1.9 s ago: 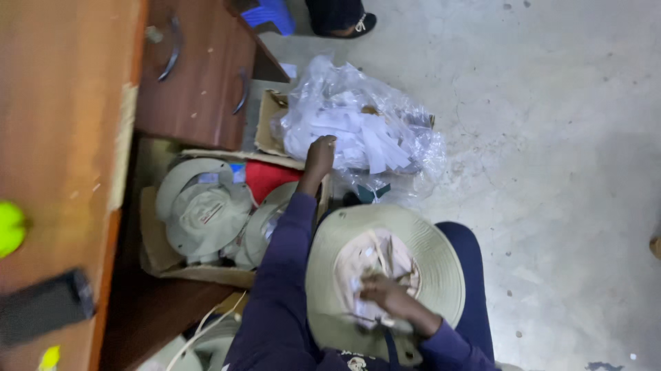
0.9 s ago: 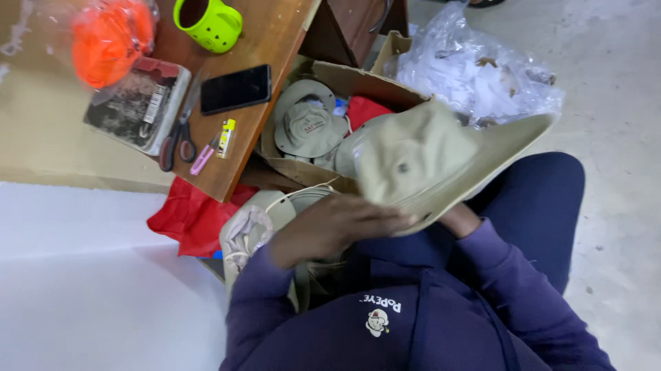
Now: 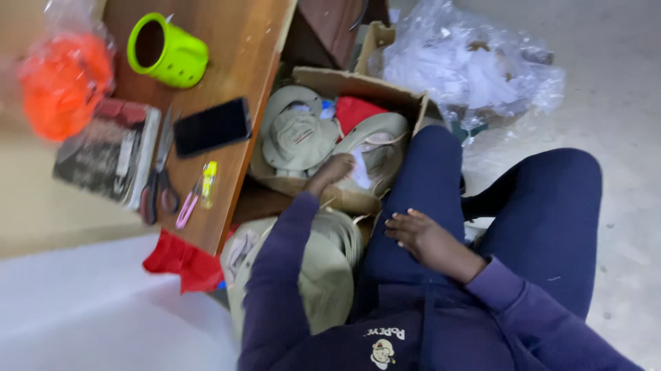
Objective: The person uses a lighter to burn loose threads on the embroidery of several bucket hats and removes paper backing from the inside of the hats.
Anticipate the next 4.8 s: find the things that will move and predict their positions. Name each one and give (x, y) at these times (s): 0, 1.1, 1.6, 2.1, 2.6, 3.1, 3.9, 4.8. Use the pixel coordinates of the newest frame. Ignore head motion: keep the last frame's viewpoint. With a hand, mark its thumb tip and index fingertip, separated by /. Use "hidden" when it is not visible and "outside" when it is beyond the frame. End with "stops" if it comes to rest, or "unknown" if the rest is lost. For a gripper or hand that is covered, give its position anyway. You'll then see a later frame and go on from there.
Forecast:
khaki bucket hat: (372, 155) (524, 216) (588, 260) (551, 243) (528, 252) (512, 245) (522, 260) (524, 254)
pink thread snips: (189, 206) (189, 206) (189, 206) (189, 206) (189, 206) (196, 193) (471, 281) (458, 268)
left hand: (353, 166)/(353, 170) (515, 250)/(520, 244) (531, 291)/(533, 217) (495, 240)/(487, 196) (464, 230)/(476, 205) (195, 204)/(190, 192) (470, 298)/(486, 283) (461, 282)/(478, 276)
right hand: (397, 246)/(388, 236) (462, 230)/(464, 208) (548, 235)/(521, 207) (637, 233)/(554, 210) (520, 269)/(516, 244) (514, 249)/(493, 246) (530, 266)/(520, 252) (521, 268)/(517, 255)

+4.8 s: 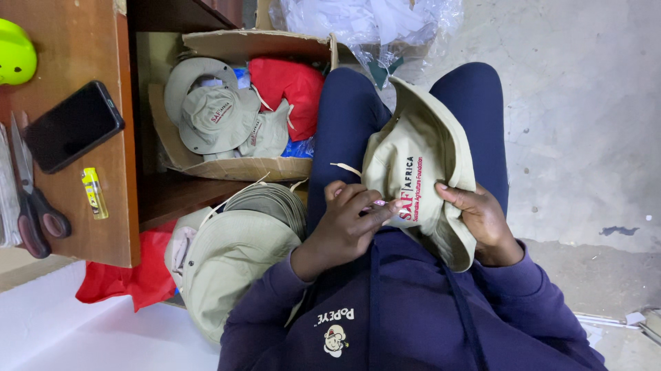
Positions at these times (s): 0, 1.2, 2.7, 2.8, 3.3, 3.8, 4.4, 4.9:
left hand: (385, 218)/(398, 207) (386, 212)/(399, 205) (392, 219)/(396, 199) (391, 219)/(397, 199) (391, 218)/(397, 199) (393, 217)/(398, 197) (385, 210)/(389, 197) (391, 212)/(395, 197)
right hand: (441, 188)/(437, 177) (436, 190)/(433, 175) (425, 199)/(426, 167) (426, 199)/(427, 167) (425, 200)/(423, 171) (429, 197)/(426, 173) (425, 199)/(421, 178) (424, 201)/(419, 180)

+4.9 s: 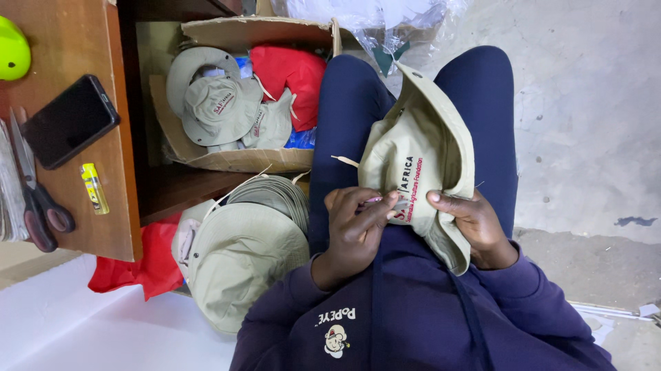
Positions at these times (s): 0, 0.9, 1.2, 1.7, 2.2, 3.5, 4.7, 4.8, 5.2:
left hand: (392, 208)/(397, 193) (394, 215)/(400, 199) (399, 216)/(403, 197) (393, 212)/(398, 198) (381, 204)/(382, 185) (380, 203)/(386, 192) (384, 207)/(388, 187) stops
right hand: (428, 196)/(424, 173) (423, 200)/(422, 168) (425, 199)/(425, 169) (425, 198)/(423, 171) (431, 201)/(426, 171) (433, 210)/(424, 180) (424, 210)/(420, 176) stops

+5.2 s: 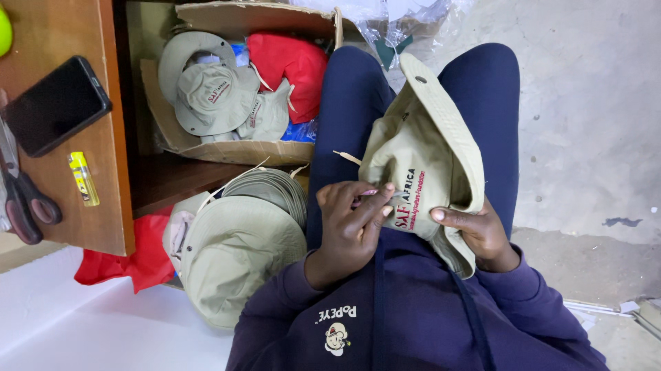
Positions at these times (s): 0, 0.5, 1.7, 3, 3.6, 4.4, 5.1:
left hand: (388, 208)/(394, 187) (389, 210)/(394, 191) (391, 209)/(397, 189) (383, 197)/(396, 190) (384, 204)/(391, 185) (388, 200)/(393, 184) (383, 195)/(392, 185)
right hand: (427, 213)/(426, 177) (424, 217)/(424, 182) (425, 212)/(425, 177) (427, 213)/(425, 180) (431, 215)/(422, 186) (435, 214)/(427, 184) (444, 212)/(435, 186)

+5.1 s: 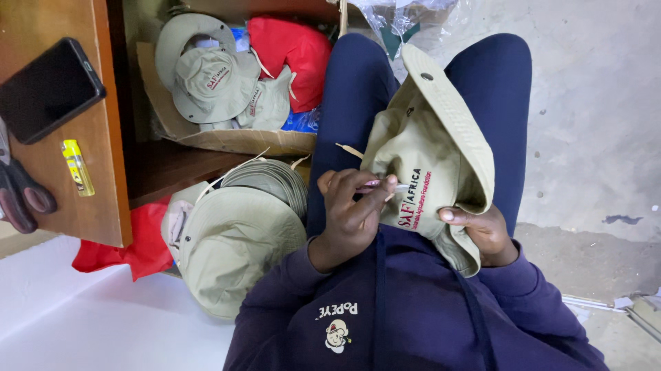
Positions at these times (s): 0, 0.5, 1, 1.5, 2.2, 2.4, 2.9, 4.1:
right hand: (448, 209)/(440, 181) (443, 210)/(433, 180) (432, 216)/(430, 183) (432, 215)/(432, 184) (429, 219)/(430, 187) (431, 219)/(430, 188) (442, 219)/(437, 191) (437, 216)/(428, 179)

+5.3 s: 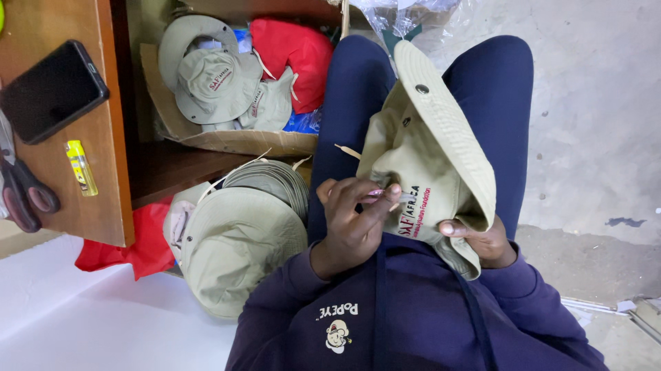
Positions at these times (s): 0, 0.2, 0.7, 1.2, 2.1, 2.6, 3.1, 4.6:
left hand: (388, 196)/(403, 189) (391, 198)/(399, 187) (393, 199)/(400, 182) (391, 200)/(400, 179) (392, 200)/(398, 178) (390, 190)/(402, 183) (387, 186)/(401, 182) (403, 207)/(408, 189)
right hand: (433, 226)/(422, 173) (440, 226)/(431, 189) (432, 224)/(421, 174) (431, 226)/(422, 191) (432, 229)/(426, 197) (435, 222)/(424, 190) (436, 225)/(426, 196) (429, 214)/(431, 178)

